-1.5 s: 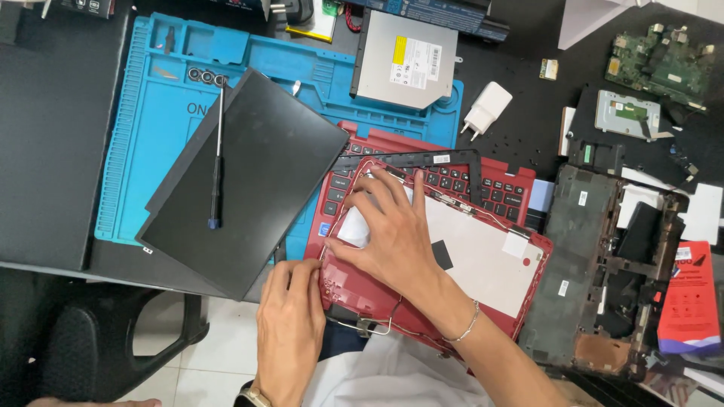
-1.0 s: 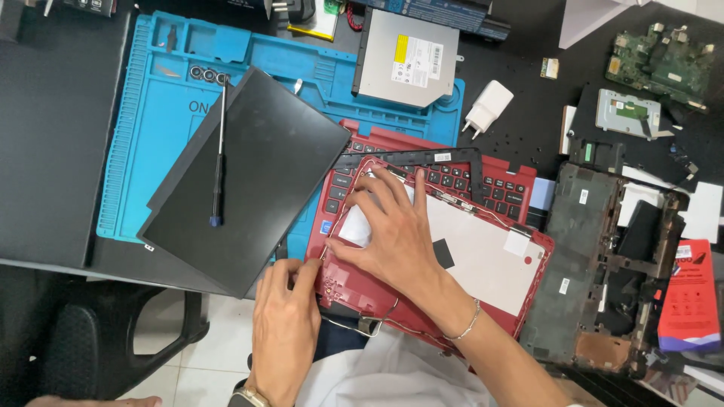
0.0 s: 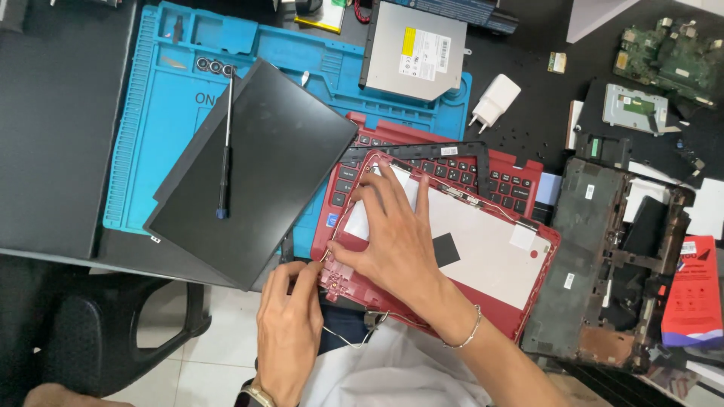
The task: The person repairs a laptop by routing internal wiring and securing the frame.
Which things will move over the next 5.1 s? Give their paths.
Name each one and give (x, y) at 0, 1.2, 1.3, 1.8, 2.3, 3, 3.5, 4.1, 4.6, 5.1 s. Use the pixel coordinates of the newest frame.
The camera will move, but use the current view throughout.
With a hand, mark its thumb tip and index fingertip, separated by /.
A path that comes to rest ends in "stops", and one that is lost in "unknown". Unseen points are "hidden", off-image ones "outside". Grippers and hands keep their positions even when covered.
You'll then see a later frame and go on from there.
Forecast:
thin white antenna wire: (339, 337) (336, 338) (335, 339) (336, 341) (333, 335) (320, 289) (331, 327) (326, 302) (332, 313) (335, 315)
right hand: (333, 250)/(356, 197) (332, 257)/(359, 198) (332, 258)/(359, 199) (333, 262)/(359, 201) (330, 260)/(359, 200) (330, 269)/(361, 199) (328, 270)/(360, 202) (326, 261)/(355, 196) stops

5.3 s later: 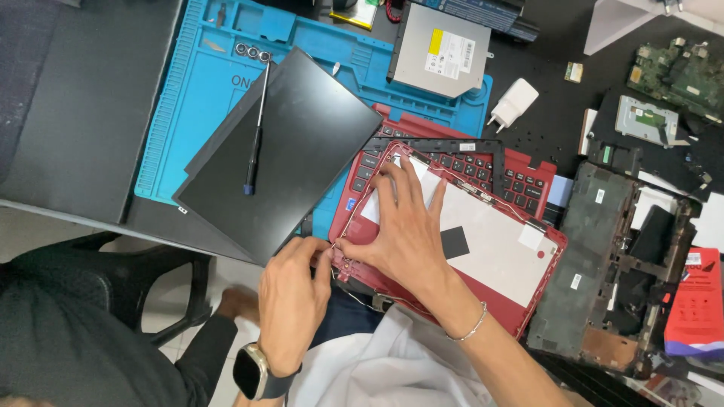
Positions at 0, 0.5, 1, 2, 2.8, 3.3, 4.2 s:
thin white antenna wire: (348, 294) (350, 295) (344, 302) (347, 298) (344, 294) (342, 297) (345, 260)
left hand: (328, 252)/(327, 249) (330, 254)/(325, 252) (327, 257)/(327, 246) (331, 265)/(336, 242) (334, 259)/(339, 236) (332, 253)/(337, 237) (335, 269)/(342, 238)
right hand: (341, 246)/(375, 182) (342, 244)/(378, 182) (341, 244)/(378, 179) (351, 245)/(386, 182) (355, 237)/(388, 177) (352, 235)/(387, 173) (348, 234)/(388, 172)

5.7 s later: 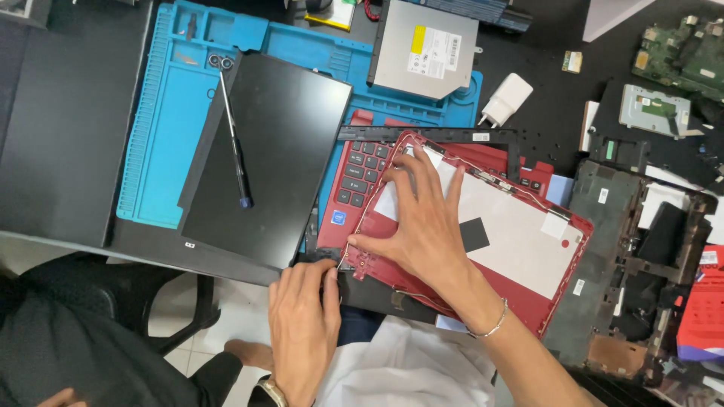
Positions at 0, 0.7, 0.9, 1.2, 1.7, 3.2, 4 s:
thin white antenna wire: (340, 263) (342, 289) (353, 290) (355, 287) (349, 295) (345, 312) (304, 297)
left hand: (334, 275)/(331, 267) (329, 276)/(324, 270) (314, 283)/(308, 278) (359, 299)/(344, 280) (341, 290)/(343, 277) (317, 288)/(339, 272) (318, 296)/(307, 261)

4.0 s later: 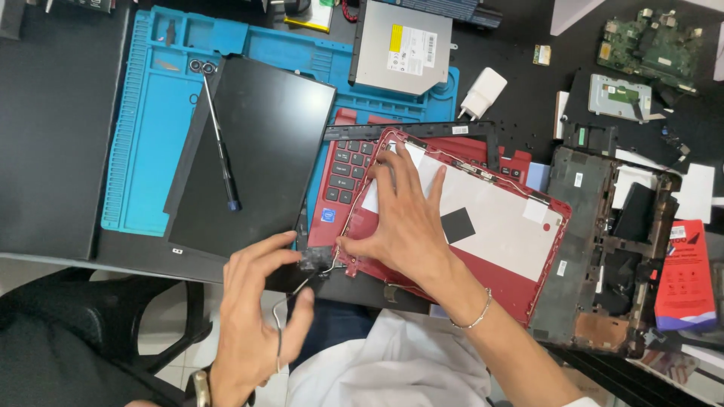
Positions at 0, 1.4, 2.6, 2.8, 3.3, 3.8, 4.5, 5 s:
thin white antenna wire: (294, 292) (362, 294) (370, 294) (372, 293) (369, 296) (365, 291) stops
left hand: (307, 290)/(294, 256) (346, 248)/(345, 219) (347, 248)/(348, 217) (345, 251)/(349, 218) (345, 253)/(346, 223) (336, 253)/(341, 226) (345, 266)/(335, 252) (336, 256)/(332, 252)
right hand: (342, 247)/(375, 172) (346, 245)/(372, 174) (360, 238)/(360, 216) (364, 236)/(359, 209) (372, 238)/(355, 210) (375, 239)/(355, 206) (374, 242)/(352, 209) (354, 223)/(353, 207)

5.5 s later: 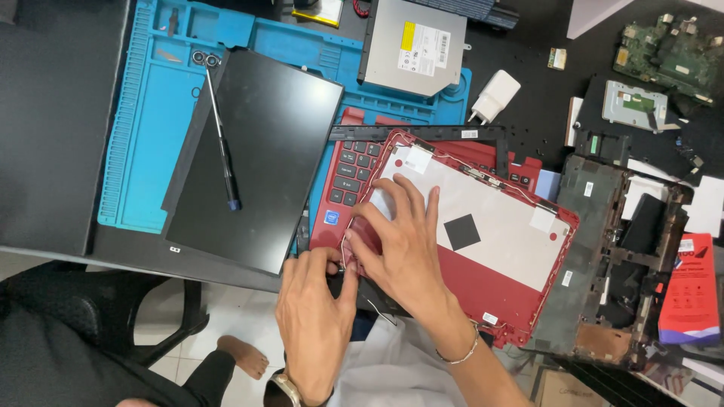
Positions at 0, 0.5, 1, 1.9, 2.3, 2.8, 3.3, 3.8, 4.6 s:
thin white antenna wire: (362, 296) (361, 298) (363, 294) (341, 240) (342, 243) (337, 256) stops
left hand: (351, 270)/(337, 263) (346, 259)/(328, 261) (341, 248)/(332, 248) (329, 279)/(334, 243) (334, 285)/(334, 245) (331, 272)/(330, 255) (325, 286)/(330, 257) (327, 288)/(329, 268) (326, 294)/(332, 263)

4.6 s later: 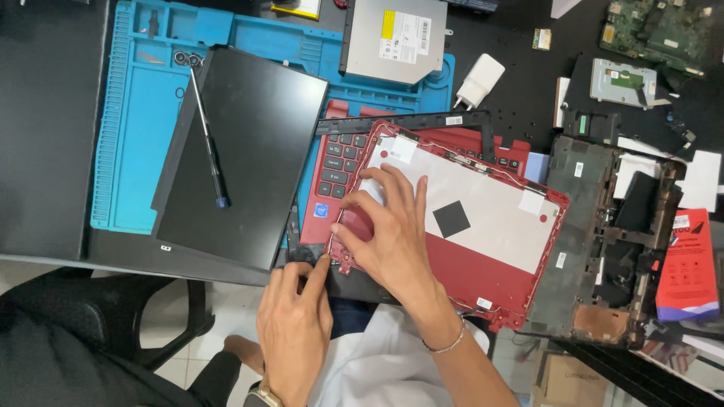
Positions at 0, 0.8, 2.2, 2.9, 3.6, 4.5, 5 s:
left hand: (321, 287)/(325, 257) (319, 280)/(318, 261) (290, 280)/(324, 244) (304, 284)/(321, 245) (298, 286)/(322, 251) (319, 272)/(323, 255) (315, 269)/(319, 253)

